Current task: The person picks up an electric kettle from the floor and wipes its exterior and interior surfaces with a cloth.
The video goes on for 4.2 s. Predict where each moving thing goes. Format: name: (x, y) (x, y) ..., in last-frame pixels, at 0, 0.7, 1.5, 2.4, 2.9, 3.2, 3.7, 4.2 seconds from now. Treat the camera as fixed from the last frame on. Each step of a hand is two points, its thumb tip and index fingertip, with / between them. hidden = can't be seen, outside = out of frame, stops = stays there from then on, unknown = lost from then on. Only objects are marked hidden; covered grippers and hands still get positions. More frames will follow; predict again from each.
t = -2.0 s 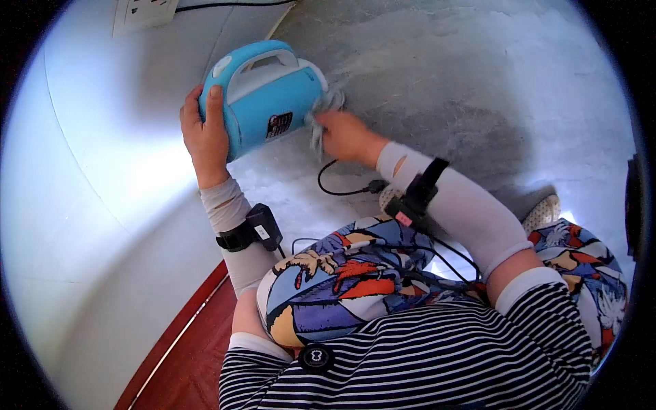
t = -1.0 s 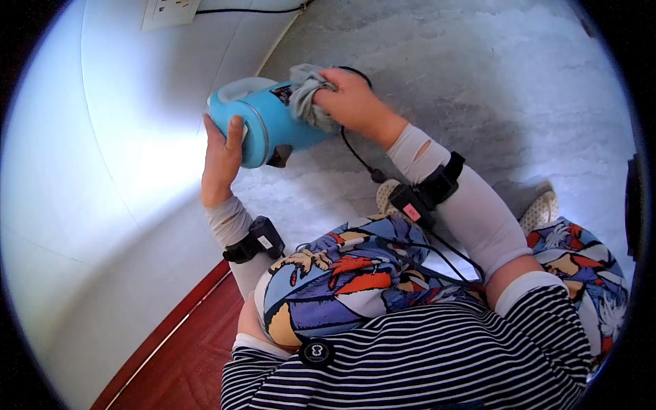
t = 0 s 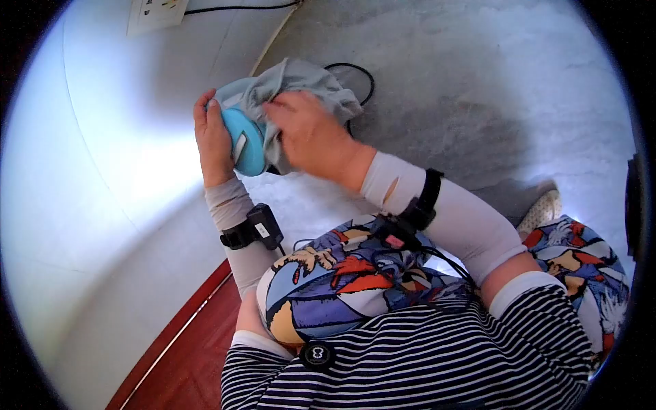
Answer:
blue electric kettle: (249, 138) (276, 122) (282, 121) (283, 118) (287, 115) (291, 110) (280, 113) (274, 111)
grey cloth: (295, 88) (317, 77) (332, 134) (342, 133) (344, 105) (335, 89) (335, 109) (320, 85)
black power cord: (370, 82) (372, 92) (372, 92) (372, 92) (351, 53) (347, 48) (357, 65) (357, 65)
left hand: (213, 102)/(216, 91) (206, 102)/(211, 91) (211, 103)/(215, 92) (206, 98)/(209, 87) (244, 117)/(216, 106) (295, 147)/(232, 91) (267, 170)/(224, 91) (258, 169)/(218, 89)
right hand: (288, 129)/(274, 107) (314, 83)/(312, 80) (339, 119)/(337, 121) (336, 136)/(338, 132) (346, 104)/(346, 91) (339, 87)/(336, 74) (341, 105)/(343, 100) (325, 78)/(328, 76)

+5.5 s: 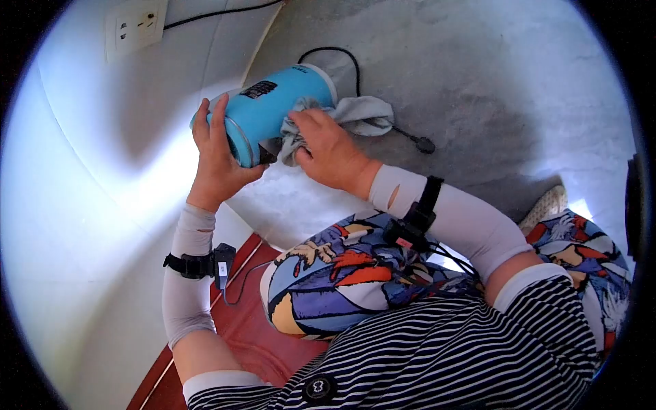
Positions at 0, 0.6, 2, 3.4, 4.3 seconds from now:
grey cloth: (335, 117) (340, 112) (336, 105) (340, 78) (340, 97)
right hand: (303, 146)/(299, 115) (315, 135)/(308, 110) (299, 126)/(284, 104) (318, 101)/(299, 86) (343, 129)/(339, 120)

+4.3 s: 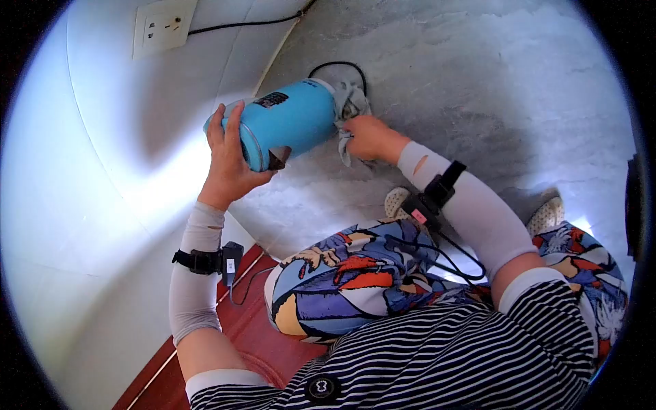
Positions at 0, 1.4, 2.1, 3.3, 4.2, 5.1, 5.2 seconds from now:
blue electric kettle: (283, 122) (277, 123) (290, 117) (307, 111) (309, 125) (300, 120) (294, 111)
grey cloth: (350, 110) (306, 74) (330, 64) (333, 118) (371, 102) (345, 126) (334, 127)
black power cord: (353, 66) (357, 71) (382, 85) stops
left hand: (271, 168)/(242, 104) (275, 161)/(226, 98) (280, 160)/(231, 96) (293, 173)/(248, 99) (288, 178)/(248, 104) (289, 173)/(242, 105) (288, 170)/(243, 103)
right hand: (352, 140)/(348, 131) (315, 108)/(288, 96) (332, 95)/(312, 92) (308, 173)/(296, 150) (360, 139)/(358, 123) (322, 158)/(317, 139) (302, 166)/(293, 147)

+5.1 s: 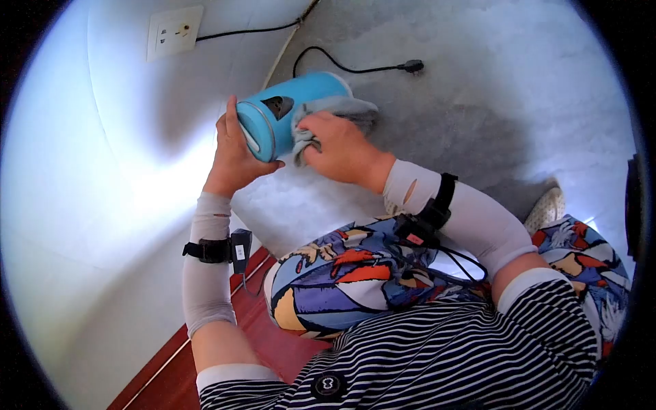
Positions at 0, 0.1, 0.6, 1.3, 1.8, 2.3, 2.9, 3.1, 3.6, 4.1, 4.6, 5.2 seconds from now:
blue electric kettle: (287, 111) (281, 103) (253, 104) (227, 128) (223, 133) (220, 123) (225, 120) (225, 120) (221, 119) (218, 123) (224, 116) (226, 116)
grey cloth: (328, 113) (315, 112) (286, 89) (246, 92) (216, 148) (229, 159) (235, 149) (217, 113) (217, 138) (222, 144) (190, 67) (194, 138)
left hand: (278, 163)/(232, 97) (277, 159)/(232, 96) (272, 147)/(215, 94) (257, 150)/(205, 108) (252, 150)/(198, 111) (248, 149)/(197, 110) (250, 147)/(196, 109) (250, 148)/(194, 109) (248, 147)/(192, 108) stops
right hand: (307, 145)/(302, 127) (285, 150)/(277, 133) (266, 154)/(255, 142) (219, 129)/(215, 123) (211, 132)/(200, 128) (224, 140)/(213, 138) (245, 149)/(228, 149) (212, 108)/(205, 98) (221, 131)/(208, 130) (215, 130)/(210, 125) (171, 57)/(172, 48) (213, 138)/(180, 115)

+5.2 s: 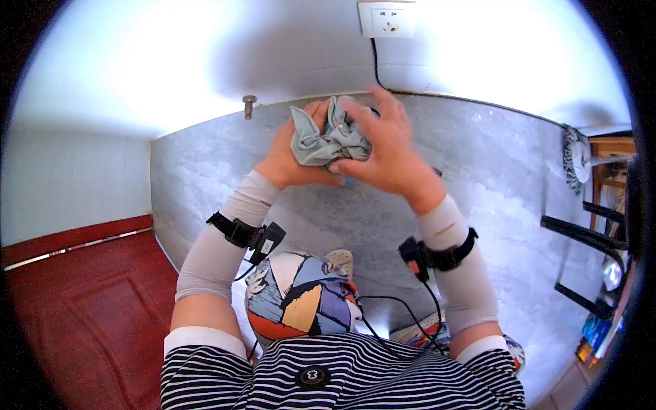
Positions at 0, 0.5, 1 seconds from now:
blue electric kettle: (349, 144) (350, 146) (356, 161)
grey cloth: (328, 135) (353, 91) (341, 121)
right hand: (343, 154)/(350, 112) (369, 83)/(368, 73) (355, 108)/(356, 81)

